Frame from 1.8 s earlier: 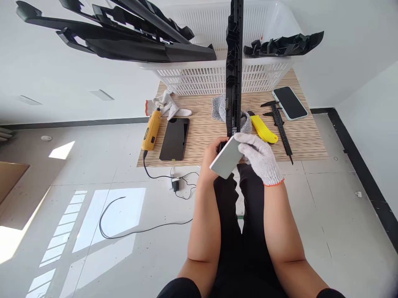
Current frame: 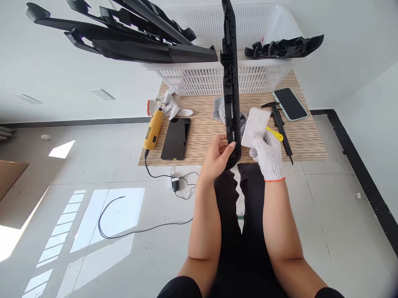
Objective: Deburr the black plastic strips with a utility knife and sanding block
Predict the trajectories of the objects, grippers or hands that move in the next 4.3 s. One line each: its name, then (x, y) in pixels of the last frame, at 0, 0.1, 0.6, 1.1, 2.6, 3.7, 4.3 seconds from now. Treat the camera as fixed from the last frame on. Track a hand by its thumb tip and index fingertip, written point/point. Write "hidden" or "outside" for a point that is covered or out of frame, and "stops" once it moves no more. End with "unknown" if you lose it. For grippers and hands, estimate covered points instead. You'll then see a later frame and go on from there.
long black plastic strip: (231, 81) (232, 82) (232, 92) (229, 94) (215, 86) (216, 86) (218, 85)
white sanding block: (256, 128) (244, 137) (244, 134) (253, 127) (245, 131) (243, 129) (237, 136)
left hand: (235, 143)/(233, 141) (235, 143)/(233, 140) (236, 142)/(234, 140) (231, 138)/(232, 141) (223, 135)/(223, 136) (225, 136)/(226, 136) (226, 136)/(226, 133)
right hand: (248, 136)/(249, 138) (244, 138)/(245, 140) (247, 139)/(246, 143) (255, 134)/(250, 136) (246, 142)/(241, 139) (245, 140)/(243, 139) (241, 145)/(240, 144)

